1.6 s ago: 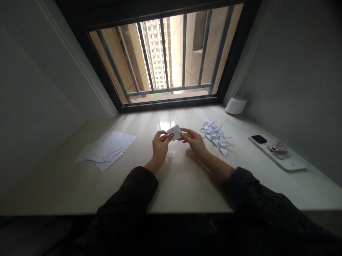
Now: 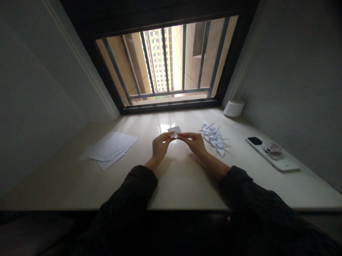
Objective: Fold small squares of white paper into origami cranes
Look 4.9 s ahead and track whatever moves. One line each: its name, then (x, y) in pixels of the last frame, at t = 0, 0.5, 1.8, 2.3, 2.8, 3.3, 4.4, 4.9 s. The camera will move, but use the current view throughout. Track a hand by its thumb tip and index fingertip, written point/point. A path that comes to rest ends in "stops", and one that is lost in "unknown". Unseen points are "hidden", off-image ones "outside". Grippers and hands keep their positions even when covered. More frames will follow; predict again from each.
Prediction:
left hand: (176, 138)/(174, 132) (175, 137)/(174, 133) (172, 135)/(170, 136) (173, 134)/(169, 136) (173, 134)/(168, 133) (172, 134)/(167, 134) (170, 133)/(166, 135) (169, 136)/(170, 133)

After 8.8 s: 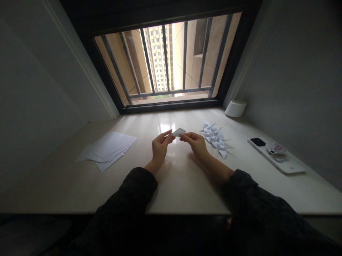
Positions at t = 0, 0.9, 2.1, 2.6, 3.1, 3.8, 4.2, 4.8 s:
left hand: (172, 135)/(171, 130) (175, 137)/(173, 136) (175, 137)/(174, 134) (177, 138)/(176, 134) (178, 138)/(176, 134) (178, 139)/(176, 136) (176, 137)/(173, 136) (181, 141)/(178, 135)
right hand: (181, 135)/(182, 136) (181, 136)/(182, 136) (182, 135)/(183, 135) (182, 136)/(183, 135) (182, 136)/(182, 135) (182, 137)/(189, 133) (183, 135)/(189, 133) (180, 137)/(181, 139)

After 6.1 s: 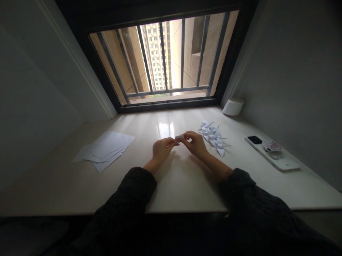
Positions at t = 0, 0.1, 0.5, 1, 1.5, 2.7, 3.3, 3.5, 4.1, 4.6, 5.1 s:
partly folded white origami paper: (180, 139) (179, 139) (176, 135) (172, 137) stops
left hand: (179, 143)/(177, 143) (178, 143)/(177, 144) (178, 142)/(177, 142) (173, 135)/(173, 139) (171, 134)/(174, 137) (170, 133)/(171, 128) (175, 138)/(174, 131) stops

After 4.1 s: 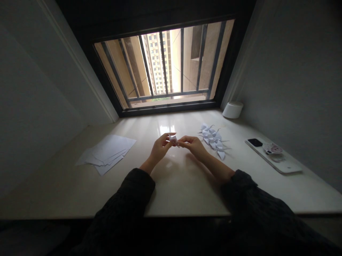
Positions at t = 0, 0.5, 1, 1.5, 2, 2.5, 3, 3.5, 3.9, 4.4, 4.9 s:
partly folded white origami paper: (173, 140) (173, 140) (172, 138) (173, 140) (174, 140) (174, 141) (175, 144) (179, 147) (179, 146) (177, 145) (173, 143)
left hand: (176, 141)/(176, 135) (175, 141)/(176, 135) (175, 141)/(174, 133) (175, 141)/(175, 135) (175, 140)/(175, 134) (169, 135)/(175, 134) (171, 136)/(178, 138) (176, 139)/(181, 144) (182, 145)/(182, 144) (179, 146)/(181, 143) (174, 145)/(176, 141)
right hand: (176, 143)/(177, 144) (177, 143)/(178, 144) (178, 141)/(178, 142) (180, 140)/(178, 142) (180, 143)/(175, 137) (179, 143)/(179, 143) (179, 144)/(175, 140) (181, 143)/(177, 142) (181, 143)/(178, 141) stops

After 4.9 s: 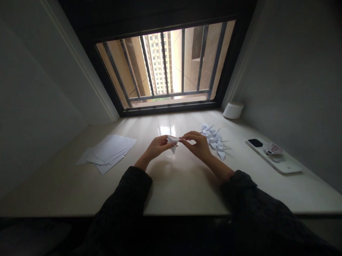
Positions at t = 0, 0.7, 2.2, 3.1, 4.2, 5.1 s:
left hand: (175, 145)/(177, 140) (178, 144)/(176, 134) (176, 143)/(176, 137) (174, 141)/(174, 132) stops
right hand: (181, 140)/(180, 139) (182, 140)/(185, 141) (179, 142)/(178, 139) (179, 141)/(178, 132) stops

